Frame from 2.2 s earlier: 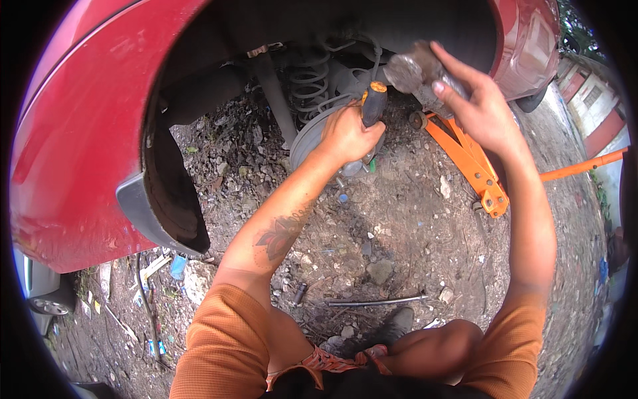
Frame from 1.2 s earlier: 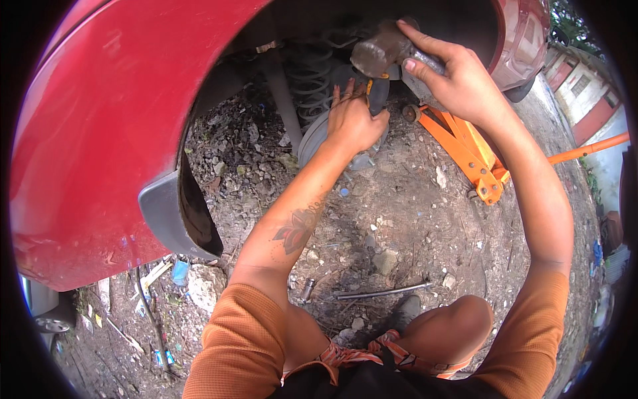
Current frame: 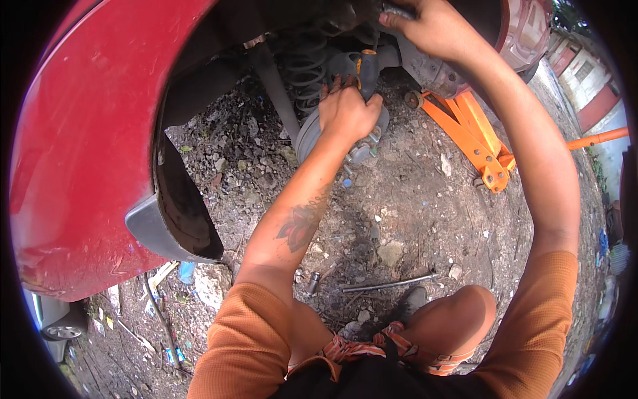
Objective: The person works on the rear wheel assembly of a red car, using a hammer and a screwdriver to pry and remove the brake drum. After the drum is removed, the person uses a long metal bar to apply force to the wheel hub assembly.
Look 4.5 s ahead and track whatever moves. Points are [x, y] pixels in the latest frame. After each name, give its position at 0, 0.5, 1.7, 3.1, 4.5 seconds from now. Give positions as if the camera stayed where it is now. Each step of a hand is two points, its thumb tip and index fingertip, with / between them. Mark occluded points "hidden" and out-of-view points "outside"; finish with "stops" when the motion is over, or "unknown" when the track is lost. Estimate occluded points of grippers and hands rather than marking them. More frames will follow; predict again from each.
small steel sledgehammer: [371, 10] [440, 139] [432, 220] [433, 207] [383, 41]
black and orange screwdriver: [368, 82] [277, 143] [350, 96] [348, 100] [370, 96]
gray brake drum with studs: [334, 135] [349, 134] stops
left hand: [373, 95]/[352, 79] [300, 139]/[299, 108] [366, 107]/[362, 87] [364, 105]/[362, 98] [377, 106]/[372, 93]
right hand: [393, 17]/outside [439, 143]/[443, 128] [437, 224]/[441, 227] [435, 210]/[433, 206] [396, 43]/[373, 1]

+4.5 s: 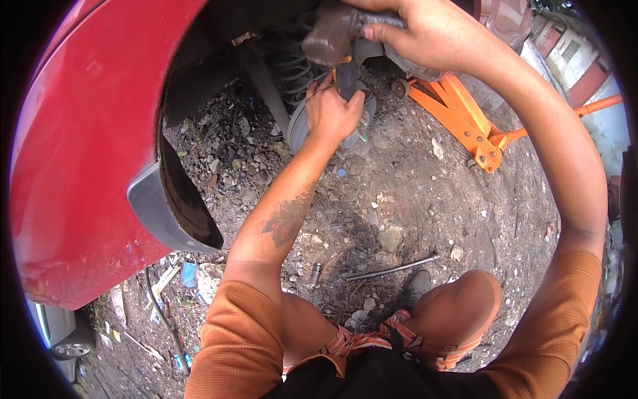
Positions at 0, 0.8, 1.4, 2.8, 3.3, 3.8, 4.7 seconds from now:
small steel sledgehammer: [351, 25] [450, 34] [402, 54] [431, 206] [430, 206] [420, 208] [429, 206]
black and orange screwdriver: [347, 84] [348, 71] [302, 120] [331, 83] [319, 81] [307, 95] [317, 86]
gray brake drum with studs: [329, 122] [329, 122] [335, 118] stops
left hand: [355, 92]/[349, 81] [358, 86]/[332, 68] [325, 112]/[314, 87] [356, 82]/[342, 88] [350, 82]/[331, 79] [344, 91]/[332, 89] [348, 88]/[345, 87]
right hand: [363, 26]/outside outside [402, 59]/[402, 38] [437, 208]/[437, 209] [435, 212]/[437, 212] [429, 209]/[427, 208] [435, 209]/[440, 210]

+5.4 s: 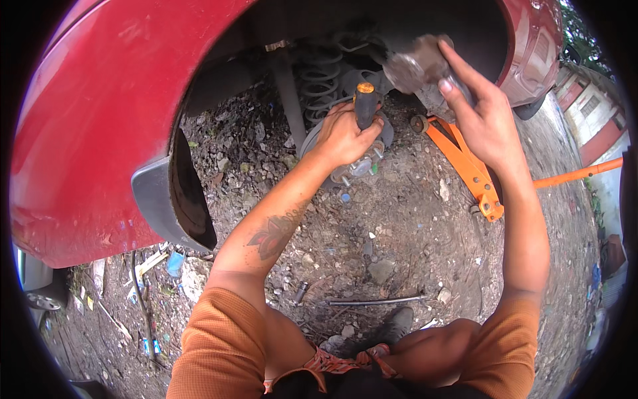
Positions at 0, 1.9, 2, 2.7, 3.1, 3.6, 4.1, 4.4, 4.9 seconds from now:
small steel sledgehammer: [435, 72] [445, 222] [445, 226] [436, 238] [434, 234] [442, 206] [388, 2] [353, 86] [419, 127]
black and orange screwdriver: [365, 113] [295, 167] [293, 159] [350, 118] [346, 119] [337, 106] [351, 104] [369, 114] [346, 111]
gray brake drum with studs: [346, 143] [362, 145] [365, 146] [350, 148] stops
left hand: [381, 125]/[376, 115] [339, 153]/[344, 118] [343, 148]/[352, 114] [368, 130]/[376, 113] [364, 130]/[370, 114] [358, 120]/[345, 94] [365, 119]/[346, 93] [367, 127]/[342, 96] [359, 121]/[340, 93]
right hand: [447, 85]/[445, 45] [447, 223]/[447, 224] [448, 229]/[449, 231] [441, 240]/[441, 242] [438, 235]/[439, 237] [444, 207]/[445, 200] [384, 6]/outside [354, 83]/[347, 58] [435, 137]/[439, 114]

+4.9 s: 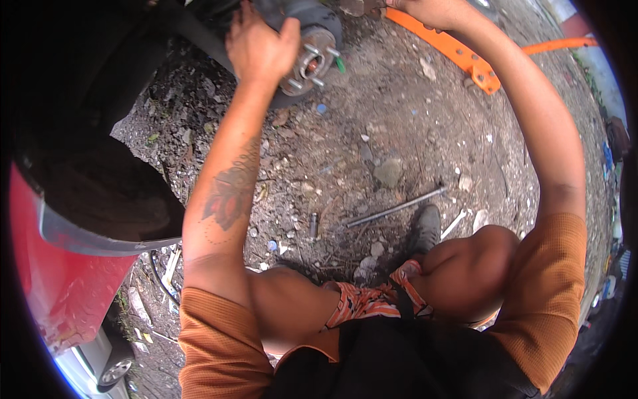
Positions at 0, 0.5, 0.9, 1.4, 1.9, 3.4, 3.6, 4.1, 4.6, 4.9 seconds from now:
small steel sledgehammer: [371, 5] [453, 152] [475, 167] stops
black and orange screwdriver: [273, 18] [219, 25] [196, 33] outside outside [415, 149] [433, 134] stops
long metal bar with socket: hidden hidden [508, 270] [508, 270] [508, 270] [508, 270] [508, 270] [485, 276] [498, 246] [506, 224]
left hand: [290, 19]/[256, 3] [256, 17]/[233, 9] [228, 21]/[217, 6] [210, 12]/[203, 14] [203, 5]/[200, 14] [423, 160]/[429, 144] [418, 163]/[423, 148] [416, 163]/[420, 152] [425, 171]/[426, 161] [430, 166]/[431, 158]
right hand: [392, 6]/outside [459, 153]/[455, 141] [452, 145]/[453, 138] [485, 176]/[491, 170] [473, 332]/[470, 339] [440, 230]/[442, 224] [457, 271]/[462, 267] [443, 290]/[452, 294] [434, 297]/[444, 290] [464, 290]/[466, 283]

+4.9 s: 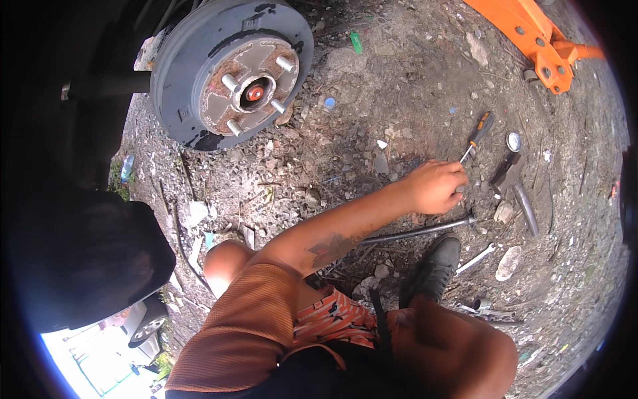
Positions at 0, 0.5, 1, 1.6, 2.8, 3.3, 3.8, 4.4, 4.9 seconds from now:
small steel sledgehammer: [516, 187] [516, 187] [516, 187] [516, 187] [516, 187] [516, 187] [517, 188] [500, 167] [367, 157]
long metal bar with socket: [525, 294] [557, 258] [404, 288] [201, 334] [147, 248] [143, 227] [176, 173] [152, 220] [162, 208]
left hand: [458, 198]/[463, 184] [498, 267]/[532, 188] [410, 248]/[385, 236] [272, 241]/[249, 236] [136, 288]/[117, 265] [82, 324]/[65, 316] [74, 308]/[55, 301] [94, 325]/[68, 316] [89, 325]/[61, 310]

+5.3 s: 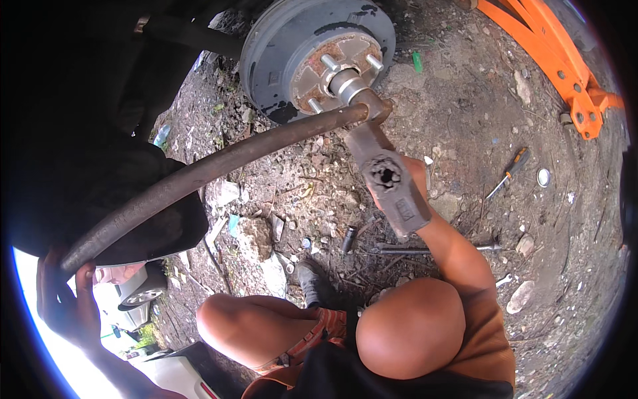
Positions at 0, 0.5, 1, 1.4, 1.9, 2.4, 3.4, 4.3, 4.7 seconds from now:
small steel sledgehammer: [389, 180] [410, 159] [407, 157] [438, 175] [437, 185] [428, 195] [428, 195] [442, 261] [476, 356]
long metal bar with socket: [204, 171] [205, 170] [208, 159] [206, 155] [207, 164] [124, 220] [223, 168] [224, 189] [260, 176]
left hand: [74, 260]/[49, 245] [75, 256]/[49, 244] [87, 247]/[66, 242] [88, 244]/[66, 237] [62, 257]/[56, 244] [73, 300]/[58, 246] [79, 255]/[67, 245] [126, 305]/[112, 279] [198, 236]/[181, 235]
right hand: [373, 172]/[370, 168] [383, 171]/[383, 164] [390, 169]/[392, 158] [439, 182]/[445, 169] [440, 195]/[442, 178] [166, 231]/[111, 168] [434, 168]/[439, 142] [437, 266]/[431, 277] [472, 338]/[466, 346]

